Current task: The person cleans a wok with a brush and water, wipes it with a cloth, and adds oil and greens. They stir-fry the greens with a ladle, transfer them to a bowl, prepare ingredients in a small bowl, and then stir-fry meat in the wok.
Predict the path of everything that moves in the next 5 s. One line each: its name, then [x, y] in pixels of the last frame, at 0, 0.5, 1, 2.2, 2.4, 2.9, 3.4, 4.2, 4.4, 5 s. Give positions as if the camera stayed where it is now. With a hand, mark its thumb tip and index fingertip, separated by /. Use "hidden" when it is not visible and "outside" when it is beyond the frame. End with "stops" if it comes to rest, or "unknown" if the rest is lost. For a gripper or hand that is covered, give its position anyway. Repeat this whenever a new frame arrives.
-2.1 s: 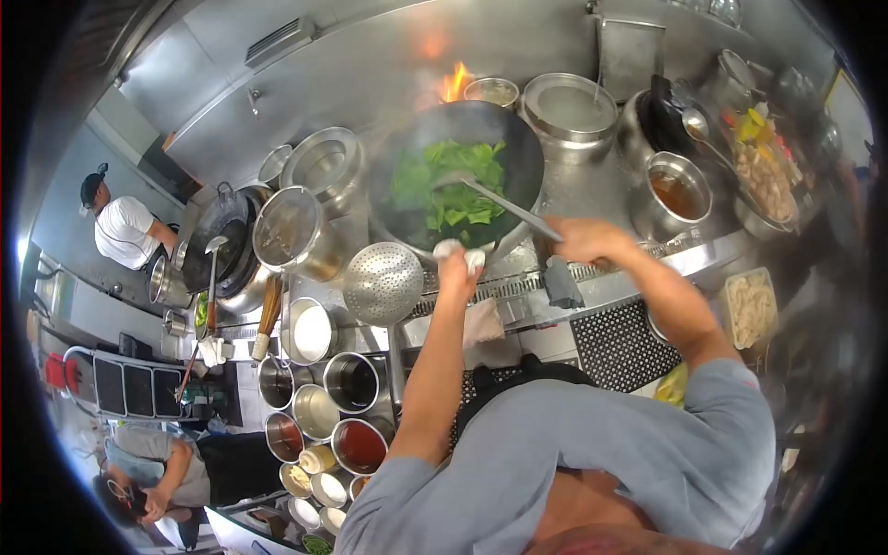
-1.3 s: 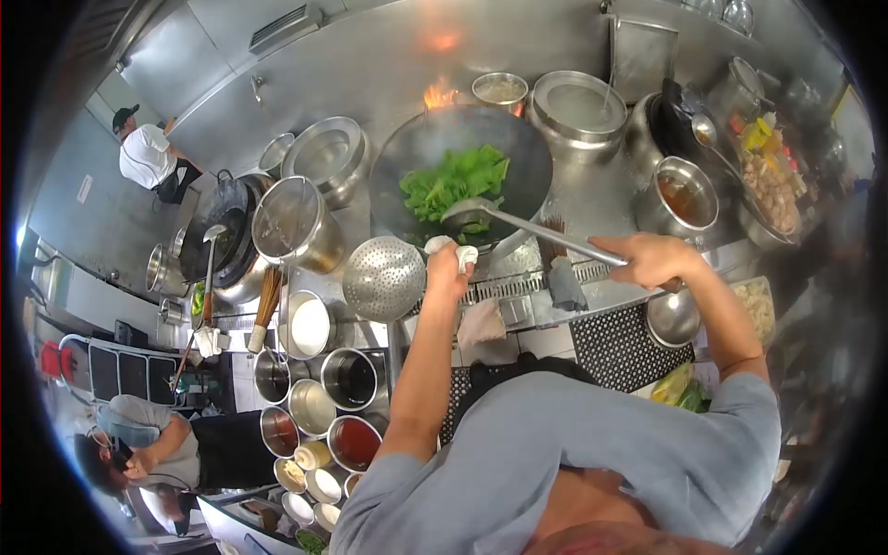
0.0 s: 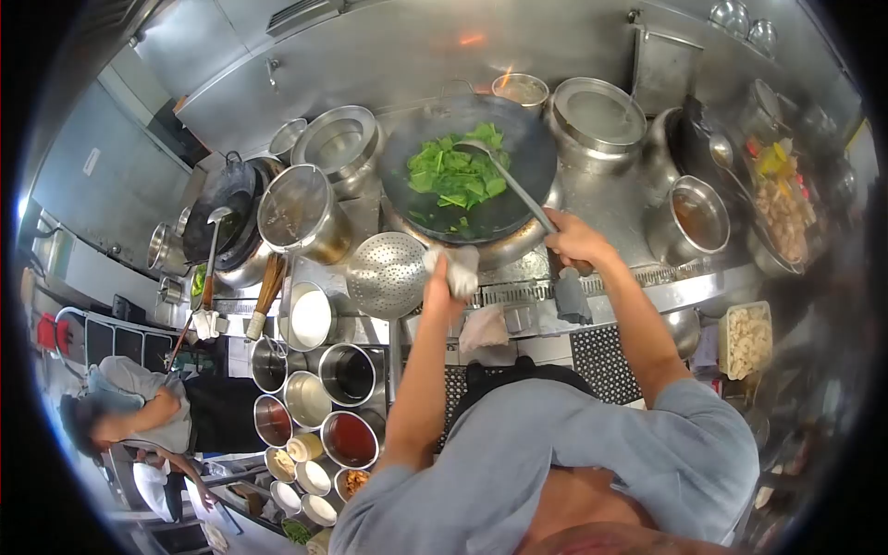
large black wok: [469, 169] [467, 171] [474, 166] [481, 178] [481, 197] [459, 181] [459, 181] [478, 188] [480, 177] [478, 179]
long steel ladle: [516, 187] [471, 199] [553, 250] [540, 230] [524, 208] [523, 223] [496, 203] [546, 240] [537, 213] [524, 218]
white cloth: [455, 268] [430, 339] [470, 237] [470, 251] [481, 291] [512, 274] [523, 275] [480, 268] [479, 256] [474, 256]
leafy greens: [457, 169] [454, 183] [484, 178] [467, 170] [467, 134] [459, 184] [461, 185] [474, 181] [480, 182] [467, 192]
left hand: [440, 256]/[454, 256] [414, 334]/[436, 331] [472, 230]/[473, 230] [470, 246]/[472, 243] [484, 282]/[482, 276] [502, 290]/[514, 273] [506, 280]/[519, 271] [480, 250]/[482, 248] [478, 249]/[482, 250] [471, 250]/[474, 249]
right hand: [554, 242]/[550, 213] [532, 246]/[511, 213] [624, 311]/[601, 269] [595, 271]/[571, 233] [577, 276]/[569, 233] [573, 274]/[561, 237] [555, 247]/[532, 212] [621, 291]/[599, 252] [586, 265]/[577, 225] [572, 277]/[561, 235]

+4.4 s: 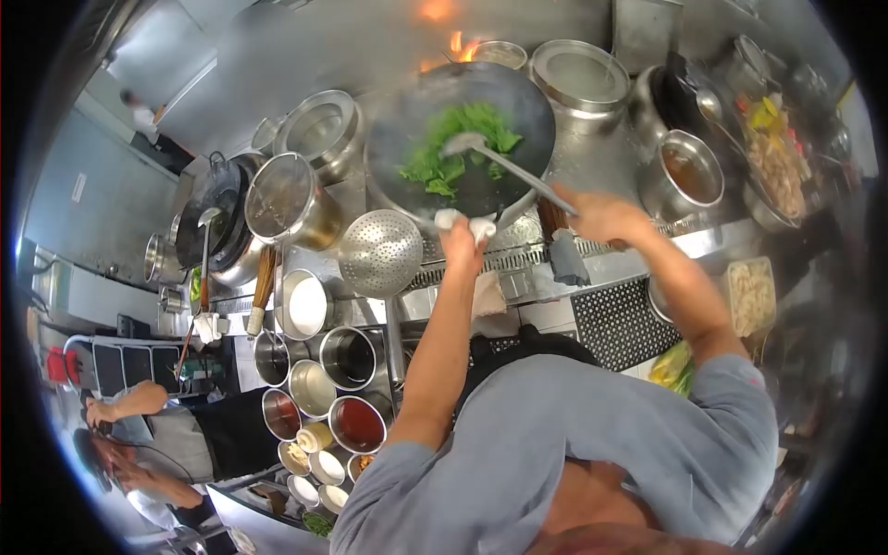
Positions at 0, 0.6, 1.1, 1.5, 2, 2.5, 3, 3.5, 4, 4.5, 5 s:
large black wok: [459, 143] [458, 145] [461, 166] [456, 162] [451, 145] [454, 147] [463, 167] [454, 144] stops
long steel ladle: [520, 173] [508, 180] [508, 179] [513, 163] [511, 175] [516, 165] [521, 168] [539, 139] [500, 148] [501, 150] [482, 182]
white cloth: [466, 223] [461, 225] [474, 262] [465, 257] [458, 220] [456, 216] [472, 266] [453, 213] [228, 318] [283, 298] [211, 278]
leafy greens: [458, 147] [446, 159] [438, 112] [433, 105] [437, 153] [453, 162] [445, 118] [438, 132] [434, 143] [425, 157] [426, 157]
wire mesh strainer: [279, 197] [279, 197] [279, 197] [279, 197] [279, 197] [279, 197] [279, 197] [279, 197] [279, 197] [279, 197] [201, 166]
left hand: [464, 217]/[469, 217] [458, 219]/[461, 217] [477, 252]/[473, 242] [468, 246]/[464, 233] [460, 212]/[461, 209] [459, 211]/[463, 211] [473, 248]/[472, 240] [450, 204]/[455, 205] [236, 308]/[242, 303] [262, 291]/[279, 282] [209, 268]/[221, 254]
right hand: [575, 222]/[563, 182] [563, 236]/[547, 194] [567, 232]/[554, 189] [578, 229]/[569, 188] [574, 223]/[556, 189] [572, 207]/[555, 177] [581, 218]/[566, 176] [584, 224]/[579, 190] [528, 197]/[519, 168] [545, 207]/[535, 174] [537, 230]/[523, 202]

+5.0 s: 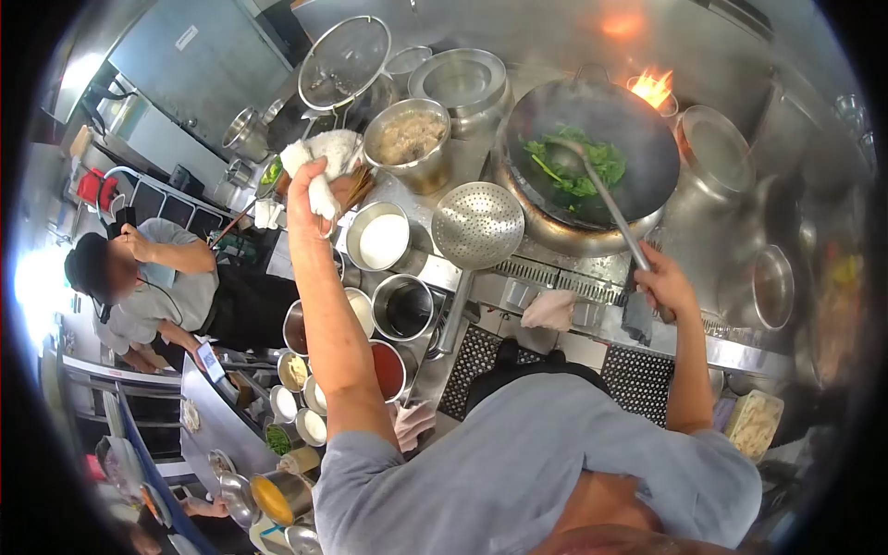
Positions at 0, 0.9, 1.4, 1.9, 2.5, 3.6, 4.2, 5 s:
large black wok: [590, 154] [596, 153] [599, 164] [593, 151] [591, 178] [595, 161] [597, 160] [595, 172]
long steel ladle: [615, 211] [670, 257] [655, 212] [722, 279] [799, 331] [663, 252] [640, 210] [649, 209]
white cloth: [319, 173] [564, 239] [578, 255] [576, 222] [569, 264] [573, 235] [576, 236] [578, 259]
leafy greens: [576, 162] [629, 176] [617, 152] [605, 150] [612, 200] [634, 183] [601, 162] [611, 161]
wire mesh strainer: [344, 62] [411, 117] stops
left hand: [324, 163]/[340, 155] [559, 214]/[571, 227] [587, 254]/[589, 251] [573, 203]/[578, 209] [575, 251]/[580, 246] [575, 229]/[578, 232] [581, 239]/[584, 236] [583, 253]/[579, 247]
right hand: [643, 279]/[639, 247] [705, 347]/[702, 307] [667, 282]/[674, 245] [682, 352]/[702, 331] [775, 377]/[779, 365] [694, 331]/[690, 299] [663, 274]/[665, 237] [664, 287]/[668, 252]

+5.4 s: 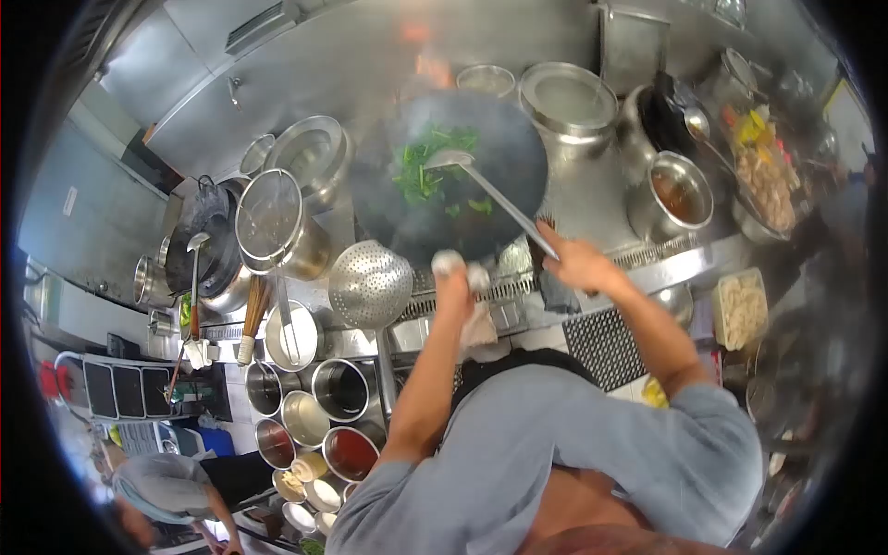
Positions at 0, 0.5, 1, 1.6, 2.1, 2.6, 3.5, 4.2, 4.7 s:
large black wok: [448, 179] [441, 163] [450, 182] [453, 176] [457, 208] [445, 183] [447, 177] [446, 190] [436, 165]
long steel ladle: [504, 203] [487, 179] [488, 222] [499, 216] [502, 216] [516, 192] [490, 199] [522, 224] [506, 151]
white cloth: [461, 269] [443, 243] [454, 261] [453, 256] [464, 306] [442, 270] [450, 256] [456, 288] [425, 298]
leafy greens: [434, 166] [431, 176] [448, 175] [450, 187] [434, 159] [421, 171] [447, 196] [420, 133] [429, 163]
left hand: [463, 262]/[460, 257] [440, 229]/[444, 230] [458, 253]/[459, 249] [454, 254]/[457, 253] [467, 289]/[468, 284] [444, 265]/[442, 256] [456, 257]/[454, 251] [458, 275]/[448, 267] [420, 295]/[428, 282]
right hand: [554, 266]/[546, 228] [518, 233]/[512, 201] [544, 272]/[528, 235] [546, 267]/[533, 232] [555, 257]/[544, 218] [586, 267]/[574, 226] [537, 237]/[526, 203] [588, 293]/[576, 248] [531, 199]/[527, 173]

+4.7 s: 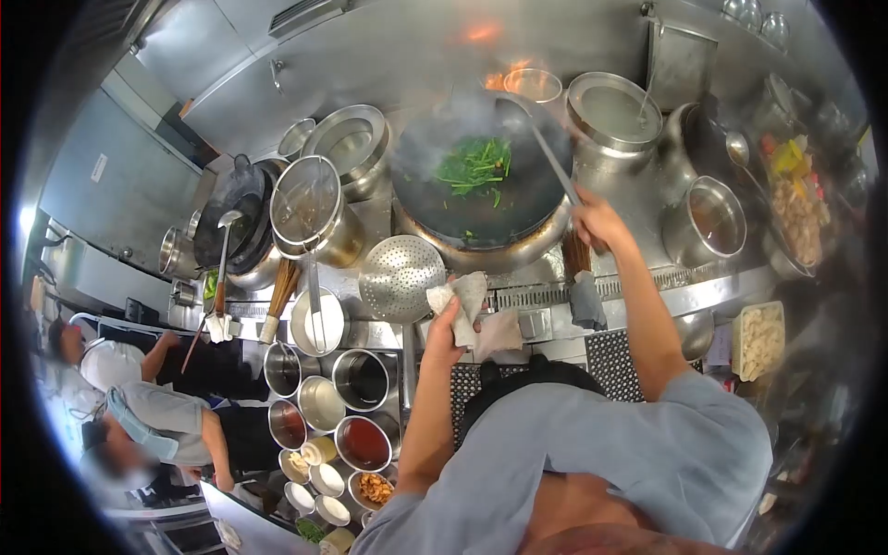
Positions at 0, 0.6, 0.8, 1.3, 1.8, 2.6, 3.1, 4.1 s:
large black wok: [481, 169] [486, 173] [503, 197] [491, 198] [495, 219] [492, 191] [496, 191] [513, 208]
long steel ladle: [552, 162] [588, 221] [602, 275] [551, 262] [548, 246] [538, 227] [542, 229] [532, 305]
white cloth: [458, 301] [479, 243] [493, 281] [481, 275] [493, 318] [481, 260] [492, 276] [472, 306]
leafy greens: [475, 166] [519, 200] [513, 187] [464, 171] [472, 138] [471, 209] [480, 183] [495, 221]
left hand: [454, 297]/[463, 284] [480, 232]/[485, 233] [496, 264]/[499, 262] [480, 270]/[483, 267] [498, 302]/[497, 295] [482, 251]/[487, 251] [494, 272]/[495, 266] [479, 303]/[480, 296]
right hand: [573, 213]/[570, 186] [628, 289]/[624, 250] [676, 333]/[657, 298] [613, 311]/[598, 268] [596, 294]/[591, 253] [573, 291]/[567, 253] [583, 292]/[580, 264] [551, 361]/[542, 362]

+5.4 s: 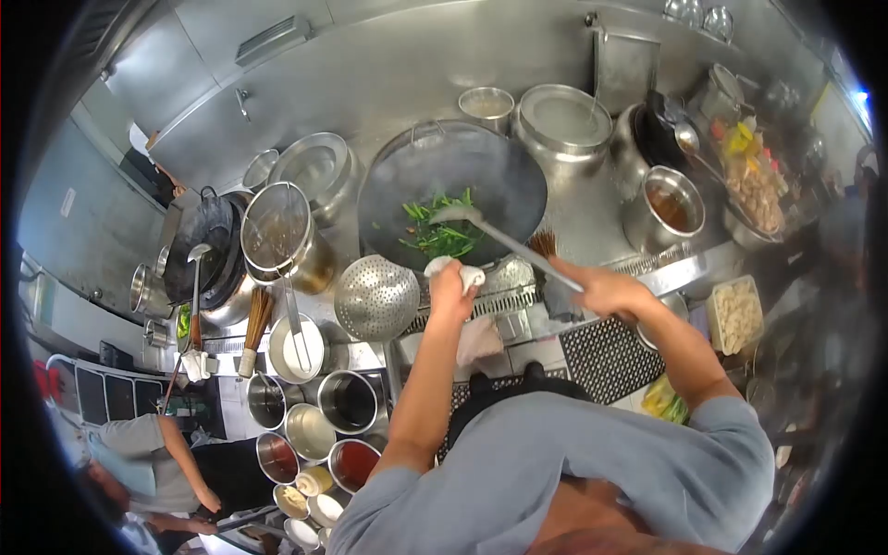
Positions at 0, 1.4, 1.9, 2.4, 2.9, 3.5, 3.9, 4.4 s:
large black wok: [452, 196] [465, 195] [456, 193] [579, 278] [697, 447] [679, 497] [671, 453] [684, 465]
long steel ladle: [516, 247] [503, 212] [556, 224] [598, 353] [668, 522] outside outside [638, 517]
white cloth: [455, 272] [469, 280] [455, 297] [503, 368] [628, 428] [663, 433] [651, 394] [652, 411]
leafy greens: [440, 226] [461, 182] [445, 163] [571, 274] [711, 504] hidden outside outside
left hand: [457, 258]/[456, 255] [471, 277]/[474, 274] [469, 296]/[442, 285] [513, 370]/[514, 353] [631, 432]/[630, 432] [666, 439]/[660, 439] [656, 405]/[649, 407] [655, 415]/[651, 418]
right hand: [568, 290]/[549, 250] [559, 262]/[544, 228] [566, 256]/[566, 232] [617, 407]/[600, 385] [636, 543]/[644, 523] outside outside [564, 519]/[583, 526]

